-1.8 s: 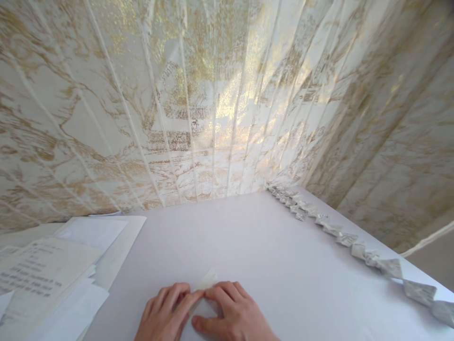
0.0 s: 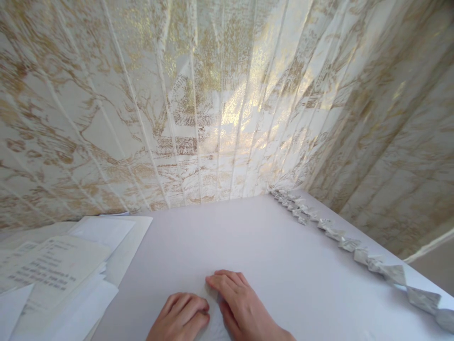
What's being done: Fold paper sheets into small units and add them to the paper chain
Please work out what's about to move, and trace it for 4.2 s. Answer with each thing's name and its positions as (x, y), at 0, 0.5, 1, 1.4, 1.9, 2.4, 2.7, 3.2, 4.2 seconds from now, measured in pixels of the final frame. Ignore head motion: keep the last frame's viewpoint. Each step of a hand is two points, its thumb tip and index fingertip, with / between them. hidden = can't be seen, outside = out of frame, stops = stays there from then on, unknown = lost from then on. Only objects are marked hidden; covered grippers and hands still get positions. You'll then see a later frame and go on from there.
small folded paper sheet: (213, 305) (212, 306) (213, 312) (213, 321) (208, 313) (208, 329) (206, 330) (208, 332) (210, 325)
right hand: (228, 305)/(205, 286) (228, 314)/(211, 303) (235, 320)/(209, 310) outside/(202, 313) outside/(209, 312) (222, 321)/(210, 329) (222, 322)/(213, 333) (228, 338)/(210, 337) (231, 319)/(229, 333)

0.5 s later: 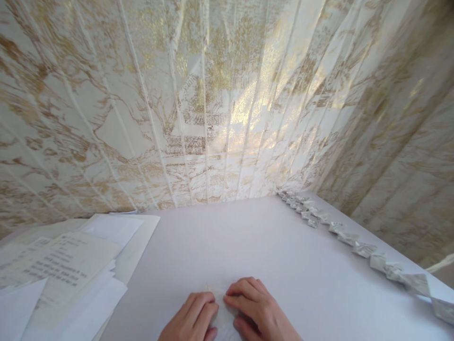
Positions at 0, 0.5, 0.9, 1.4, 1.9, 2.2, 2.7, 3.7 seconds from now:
small folded paper sheet: (221, 309) (222, 315) (223, 325) (218, 316) (218, 332) (216, 333) (218, 335) (220, 329)
right hand: (238, 318)/(221, 305) (246, 325)/(219, 313) outside/(213, 315) outside/(219, 315) (233, 325)/(220, 333) (232, 326)/(224, 338) outside (241, 323)/(240, 338)

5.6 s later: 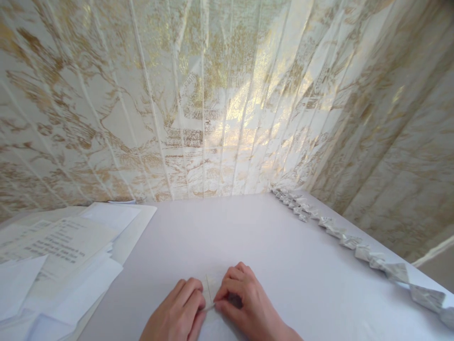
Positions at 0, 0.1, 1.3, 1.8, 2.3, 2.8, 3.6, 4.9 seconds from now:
small folded paper sheet: (211, 294) (208, 294) (216, 301) (210, 303) (217, 292) (214, 289) (214, 293) (206, 284)
left hand: (197, 306)/(201, 316) (195, 305)/(196, 317) (190, 317)/(217, 279) (215, 301)/(205, 310) (202, 305)/(214, 301) (202, 303)/(213, 284) (204, 304)/(210, 281) (193, 287)/(185, 295)
right hand: (219, 308)/(216, 307) (217, 304)/(216, 308) (239, 296)/(223, 285) (211, 315)/(214, 308) (241, 292)/(224, 294) (232, 316)/(210, 287) (228, 311)/(211, 288) (225, 283)/(222, 283)

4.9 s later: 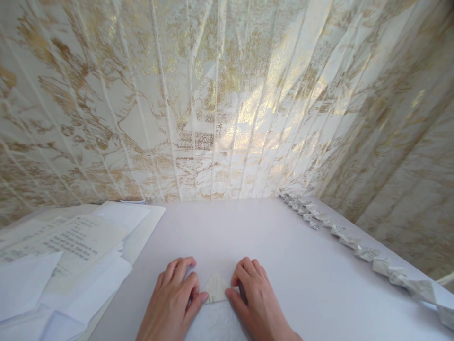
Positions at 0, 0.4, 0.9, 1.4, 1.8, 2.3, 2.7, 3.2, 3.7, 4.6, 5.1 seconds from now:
small folded paper sheet: (216, 289) (210, 291) (209, 290) (211, 289) (215, 289) (223, 285) (218, 287) (223, 291) (230, 309) (226, 312) (232, 316)
left hand: (202, 291)/(194, 300) (194, 285)/(200, 288) (197, 288)/(199, 296) (193, 293)/(199, 294) (189, 292)/(197, 291) (208, 300)/(213, 297) (207, 289)/(211, 299) (225, 297)/(219, 278) (233, 321)/(223, 282) (226, 302)/(225, 304) (231, 307)/(230, 320)
right hand: (234, 289)/(231, 290) (216, 314)/(205, 307) (216, 311)/(205, 305) (219, 307)/(208, 308) (242, 292)/(236, 308) (244, 292)/(227, 276) (225, 303)/(219, 299) (233, 300)/(226, 304) (243, 307)/(218, 293) (239, 309)/(217, 298) (229, 304)/(236, 310)

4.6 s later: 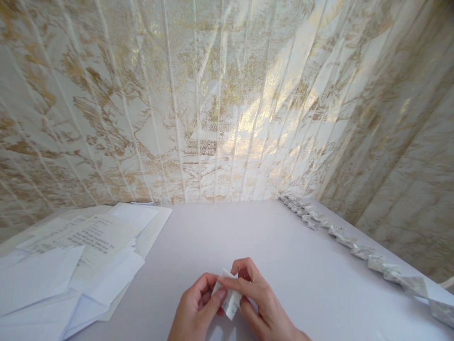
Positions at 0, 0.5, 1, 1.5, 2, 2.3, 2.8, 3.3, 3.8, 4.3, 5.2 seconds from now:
small folded paper sheet: (228, 295) (234, 299) (235, 297) (230, 285) (237, 276) (223, 277) (224, 284) (219, 283) (223, 298) (227, 303) (227, 303)
left hand: (229, 286)/(227, 290) (233, 289)/(232, 303) (244, 307)/(241, 305) (223, 281)/(227, 305) (223, 283)/(230, 283) (227, 284)/(233, 282) (231, 287)/(232, 282) (219, 277)/(226, 284) (222, 279)/(220, 297) (225, 279)/(222, 302) (230, 289)/(223, 305)
right hand: (240, 292)/(221, 282) (231, 287)/(238, 295) (232, 279)/(238, 292) (232, 284)/(233, 289) (237, 278)/(239, 278) (230, 306)/(225, 302) (237, 286)/(237, 291) (228, 296)/(228, 303) (229, 286)/(230, 274) (229, 284)/(234, 301) (233, 281)/(235, 292)

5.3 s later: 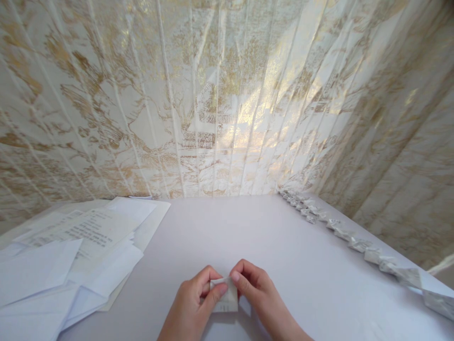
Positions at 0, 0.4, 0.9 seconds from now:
left hand: (228, 282)/(222, 297) (225, 275)/(224, 288) (228, 277)/(222, 300)
right hand: (232, 271)/(236, 287) (232, 270)/(234, 284) (232, 274)/(232, 278)

